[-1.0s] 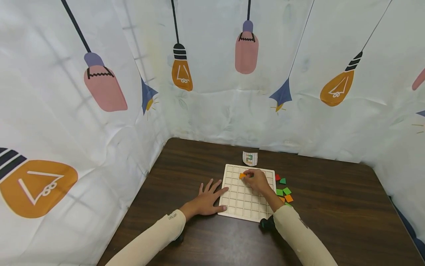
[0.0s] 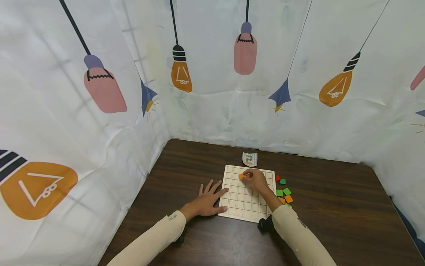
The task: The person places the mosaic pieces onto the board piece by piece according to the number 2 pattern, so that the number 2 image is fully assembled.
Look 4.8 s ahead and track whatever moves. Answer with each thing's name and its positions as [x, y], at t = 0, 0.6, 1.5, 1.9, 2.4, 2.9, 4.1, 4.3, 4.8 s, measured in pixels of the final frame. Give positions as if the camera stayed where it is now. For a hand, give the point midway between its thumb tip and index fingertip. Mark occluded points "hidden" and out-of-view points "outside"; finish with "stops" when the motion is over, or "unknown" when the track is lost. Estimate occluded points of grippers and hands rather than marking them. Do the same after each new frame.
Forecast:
right hand: [236, 179] [239, 178] [266, 183] [280, 185] [286, 192] [283, 193] stops

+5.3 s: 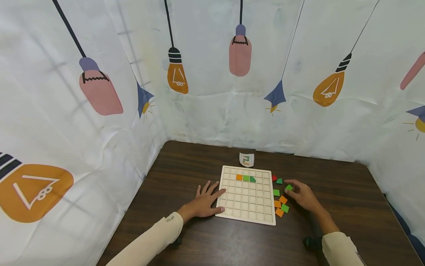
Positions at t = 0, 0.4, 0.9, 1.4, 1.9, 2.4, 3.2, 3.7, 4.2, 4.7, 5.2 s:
light green square tile: [288, 188] [287, 187] [281, 185] [273, 185] [266, 186] [260, 186] [254, 185] stops
right hand: [280, 188] [278, 188] [273, 186] [268, 186] [260, 188] [254, 188] [248, 188] stops

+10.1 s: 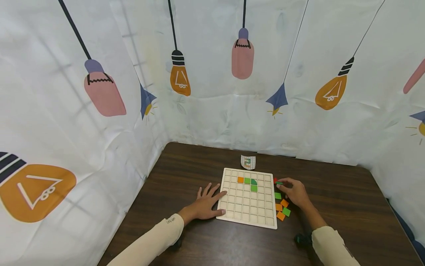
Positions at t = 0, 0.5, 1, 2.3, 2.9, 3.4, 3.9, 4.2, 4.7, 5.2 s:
dark green quarter-circle tile: [280, 184] [277, 185] [274, 185] [261, 193] [256, 194] stops
right hand: [273, 186] [271, 186] [269, 186] [255, 195] [251, 196] stops

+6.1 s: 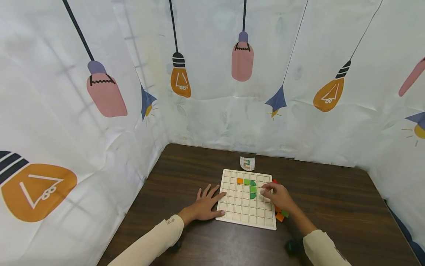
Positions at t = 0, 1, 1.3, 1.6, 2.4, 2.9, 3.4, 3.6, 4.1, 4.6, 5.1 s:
light green square tile: hidden [277, 196] [277, 196] [277, 196] [277, 195] [277, 194] [272, 195] [271, 195] [265, 195] [260, 194] [255, 194]
right hand: [255, 192] [270, 198] [271, 199] [271, 199] [271, 196] [268, 195] [265, 197] [265, 197] [260, 198] [253, 197] [250, 197]

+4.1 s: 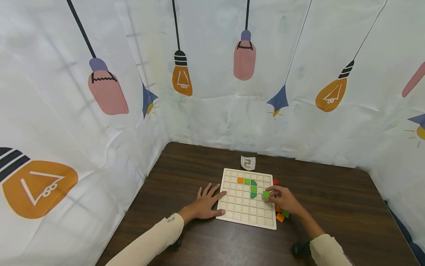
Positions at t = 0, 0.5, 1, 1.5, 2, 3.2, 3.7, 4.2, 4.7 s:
light green square tile: [266, 194] [261, 194] [256, 194] [252, 193] [248, 194] stops
right hand: [261, 197] [254, 197] [250, 196] [246, 196] [243, 197] stops

